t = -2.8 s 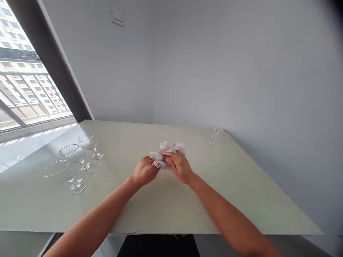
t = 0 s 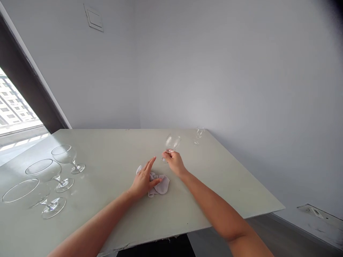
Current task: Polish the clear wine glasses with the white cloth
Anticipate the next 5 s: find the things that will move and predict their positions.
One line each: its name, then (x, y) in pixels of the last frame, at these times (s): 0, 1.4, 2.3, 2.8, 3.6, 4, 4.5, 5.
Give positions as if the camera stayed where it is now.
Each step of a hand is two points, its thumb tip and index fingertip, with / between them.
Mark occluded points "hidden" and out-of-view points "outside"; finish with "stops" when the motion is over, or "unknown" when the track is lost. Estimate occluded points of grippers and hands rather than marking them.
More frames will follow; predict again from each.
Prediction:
white cloth: (159, 185) (157, 185) (159, 176) (166, 169) (165, 191) (155, 179) (161, 181) (159, 177)
clear wine glass: (171, 146) (190, 137) stops
clear wine glass: (68, 158) (68, 158) (103, 154) (122, 152) (153, 169) (156, 169) (156, 171) (156, 165)
left hand: (160, 177)/(155, 157) (148, 163)/(148, 157) unknown
right hand: (164, 152)/(163, 158) (155, 175)/(153, 166) (162, 165)/(164, 169) (172, 157)/(172, 159) (161, 175)/(153, 170) (156, 176)/(155, 179) (164, 180)/(161, 181) (164, 166)/(161, 170)

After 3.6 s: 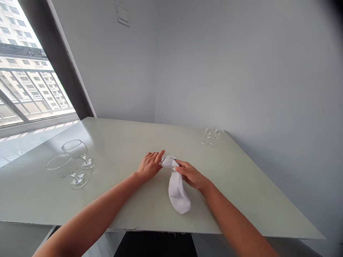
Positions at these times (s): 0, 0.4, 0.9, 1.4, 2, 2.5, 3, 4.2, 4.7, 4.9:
white cloth: (177, 186) (167, 172) (174, 174) (171, 171) (174, 170) (171, 168) (178, 181) (176, 166) (181, 180) (181, 183)
clear wine glass: (167, 162) (170, 162) (170, 164) (170, 159) (174, 159) (172, 158) (171, 176) (176, 153) stops
left hand: (163, 162)/(165, 152) (163, 163)/(168, 154) (167, 168)/(164, 171) (164, 163)/(167, 157) (166, 165)/(168, 159) (164, 163)/(166, 157) (168, 178)/(160, 186) (171, 166)/(171, 156) (174, 158)/(175, 153) (178, 159)/(177, 155)
right hand: (174, 169)/(166, 163) (169, 169)/(167, 172) (177, 175)/(173, 175) (177, 161)/(173, 164) (177, 162)/(174, 165) (173, 163)/(170, 167) (179, 188)/(174, 189) (185, 155)/(173, 157) (178, 162)/(170, 166) (177, 165)/(169, 169)

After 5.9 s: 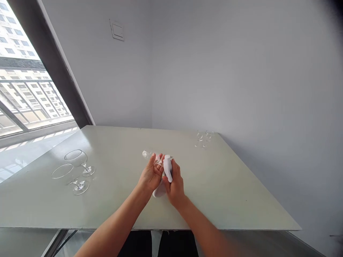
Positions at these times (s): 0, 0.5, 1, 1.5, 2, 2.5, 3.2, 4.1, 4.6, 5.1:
white cloth: (167, 171) (159, 181) (165, 186) (165, 185) (165, 185) (155, 180) (179, 175) (165, 178) (166, 178) (164, 181)
clear wine glass: (152, 158) (137, 149) (178, 143) (190, 139) stops
clear wine glass: (70, 178) (70, 178) (70, 178) (70, 178) (70, 178) (70, 178) (142, 158) (165, 161) (164, 168) (162, 171)
left hand: (155, 154)/(160, 155) (136, 145)/(139, 146) (171, 158)/(163, 142) (156, 169)/(157, 163) (155, 167)/(158, 164) (85, 184)/(59, 190) (147, 165)/(137, 151) (162, 165)/(163, 155) (164, 167)/(164, 171) (159, 169)/(151, 180)
right hand: (166, 175)/(172, 159) (160, 186)/(161, 174) (176, 150)/(175, 154) (188, 143)/(188, 145) (179, 158)/(178, 156) (160, 183)/(156, 182) (183, 160)/(181, 164) (166, 161)/(164, 165) (169, 173)/(165, 174) (168, 180)/(165, 182)

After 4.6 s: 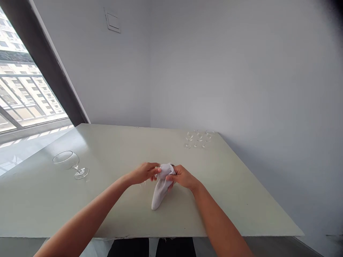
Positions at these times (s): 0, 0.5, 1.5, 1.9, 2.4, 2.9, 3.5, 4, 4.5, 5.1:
white cloth: (162, 183) (161, 186) (169, 165) (162, 166) (173, 164) (171, 165) (171, 159) (160, 168) (161, 173) (171, 172)
clear wine glass: (161, 171) (158, 175) (157, 171) (155, 169) (171, 169) (174, 156) (149, 157) (139, 153) (146, 162) (179, 140)
left hand: (161, 170)/(161, 174) (156, 173)/(146, 185) (151, 172)/(154, 180) (147, 176)/(148, 181) (164, 175)/(167, 163) (168, 169)/(168, 153) (153, 155)/(154, 156) (140, 150)/(141, 152) (157, 165)/(148, 155) (163, 173)/(161, 158)
right hand: (167, 177)/(162, 177) (165, 185)/(161, 186) (168, 173)/(165, 175) (159, 184)/(153, 170) (180, 156)/(177, 160) (170, 165)/(166, 163) (166, 169)/(164, 164) (160, 173)/(157, 165) (159, 167)/(157, 163) (175, 144)/(175, 147)

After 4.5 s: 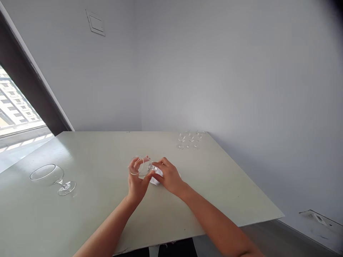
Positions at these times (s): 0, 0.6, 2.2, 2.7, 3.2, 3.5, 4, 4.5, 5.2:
white cloth: (157, 177) (166, 175) (169, 171) (171, 173) (156, 177) (146, 179) (154, 182) (152, 180) (149, 194)
clear wine glass: (141, 168) (173, 142) stops
clear wine glass: (52, 178) (52, 178) hidden (123, 154) (150, 164) (149, 168) (155, 171) (154, 170) (149, 182)
left hand: (153, 169)/(143, 160) (159, 177)/(156, 162) unknown
right hand: (154, 172)/(152, 167) (169, 146)/(169, 150) (174, 170)/(174, 170) (181, 164)/(181, 166) unknown

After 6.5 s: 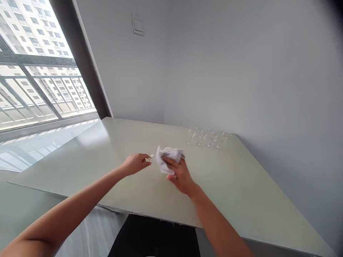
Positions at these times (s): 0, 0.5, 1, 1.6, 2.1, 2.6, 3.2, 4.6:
white cloth: (168, 158) (180, 157) (170, 163) (170, 170) (177, 160) (163, 168) (178, 161) (167, 178)
clear wine glass: (157, 157) (176, 160) (172, 152) (166, 155) (165, 151) (161, 151) (164, 149) (169, 144)
left hand: (150, 164)/(149, 166) (167, 168)/(171, 158) (165, 165)/(167, 151) (169, 154)/(173, 153) (167, 148)/(168, 147) (160, 146)/(163, 149) (160, 145)/(164, 143) (171, 160)/(162, 145)
right hand: (169, 173)/(164, 162) (186, 154)/(183, 157) (174, 163)/(172, 166) (173, 166)/(171, 167) (176, 162)/(174, 163) (166, 171)/(163, 166) (178, 158)/(175, 158) (171, 149)/(170, 149)

